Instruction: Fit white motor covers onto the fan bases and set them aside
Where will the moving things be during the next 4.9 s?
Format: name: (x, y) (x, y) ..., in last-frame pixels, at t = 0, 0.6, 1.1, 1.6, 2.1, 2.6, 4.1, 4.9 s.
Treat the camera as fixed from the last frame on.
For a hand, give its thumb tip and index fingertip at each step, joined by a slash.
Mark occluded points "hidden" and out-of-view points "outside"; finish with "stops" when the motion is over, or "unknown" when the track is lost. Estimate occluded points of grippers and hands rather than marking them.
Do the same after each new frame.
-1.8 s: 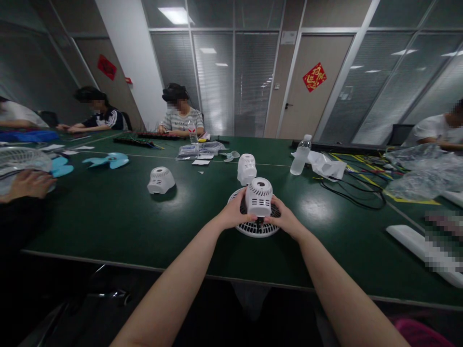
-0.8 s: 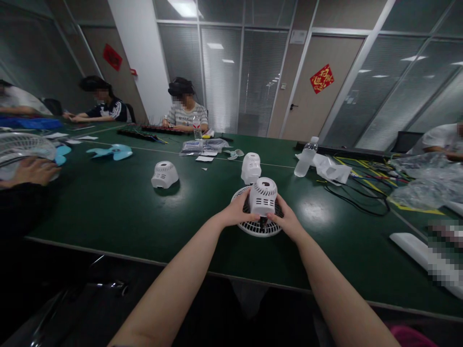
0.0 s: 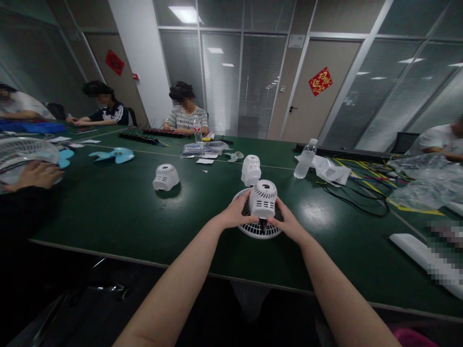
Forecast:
white vented motor cover: (263, 198) (263, 200) (263, 199) (263, 199) (261, 198) (257, 198) (114, 201) (99, 171)
round white fan grille base with black motor: (259, 221) (259, 221) (261, 217) (261, 215) (260, 215) (260, 216) (133, 214) (131, 215)
left hand: (258, 221)/(252, 189) (226, 182)/(229, 180) (265, 209)/(251, 190) (275, 223)/(249, 199) (267, 218)/(244, 198) (263, 216)/(243, 198) (129, 212)/(86, 205) (117, 188)/(72, 179)
right hand: (268, 216)/(271, 193) (302, 198)/(296, 196) (291, 203)/(288, 200) (284, 206)/(282, 203) (285, 207)/(283, 207) (290, 205)/(287, 207) (288, 206)/(285, 207) (287, 207)/(285, 207)

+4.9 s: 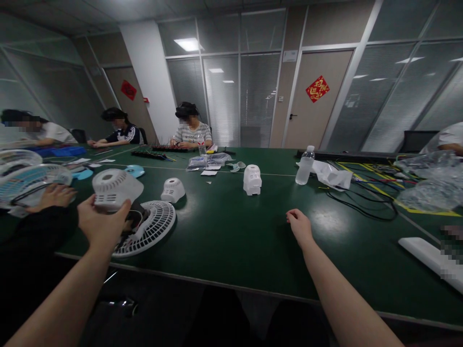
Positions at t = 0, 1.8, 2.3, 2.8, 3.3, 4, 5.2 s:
white vented motor cover: (116, 189) (171, 183) stops
round white fan grille base with black motor: (140, 227) (140, 227) (143, 225) (146, 224) (214, 222) (252, 226) (252, 232)
right hand: (288, 214)/(286, 214) (288, 215)/(285, 215) (287, 214)/(284, 215) (287, 215)/(284, 215) (282, 214)/(281, 215) (275, 218)/(273, 213) (278, 214)/(275, 214)

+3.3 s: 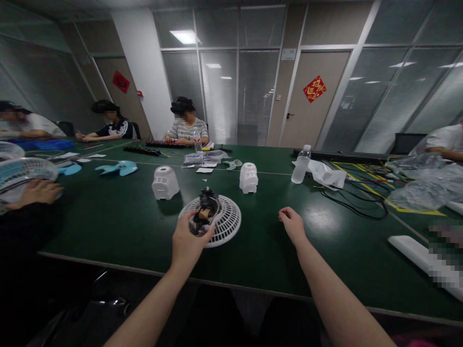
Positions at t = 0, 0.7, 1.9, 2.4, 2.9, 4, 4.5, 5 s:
white vented motor cover: (248, 174) (248, 174) (247, 175) (244, 176) (242, 169) (248, 209) stops
round white fan grille base with black motor: (211, 220) (250, 224) (249, 232) stops
left hand: (210, 225)/(196, 210) (259, 237)/(242, 217) (250, 185)/(241, 168) (247, 187)/(236, 168) (246, 179)/(233, 161) (247, 229)/(238, 192) stops
right hand: (279, 212)/(278, 213) (272, 216)/(270, 211) (275, 213)/(272, 212) (275, 213)/(271, 212) (275, 213)/(272, 212) (275, 212)/(273, 208) (257, 227)/(263, 198) (254, 229)/(260, 199)

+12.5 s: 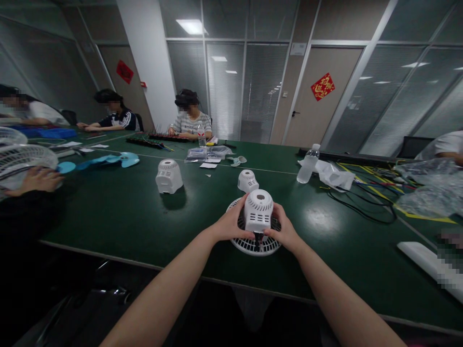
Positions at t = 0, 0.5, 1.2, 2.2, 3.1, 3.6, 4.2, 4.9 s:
round white fan grille base with black motor: (256, 236) (256, 236) (256, 236) (256, 236) (256, 235) (258, 228) stops
left hand: (254, 238)/(249, 192) (253, 237)/(249, 192) (253, 237)/(248, 191) (253, 238)/(250, 193) (254, 237)/(249, 191) (255, 228)/(250, 186) stops
right hand: (264, 231)/(268, 201) (264, 231)/(268, 198) (261, 230)/(270, 197) (262, 231)/(269, 200) (260, 230)/(266, 199) (259, 221)/(268, 193) unknown

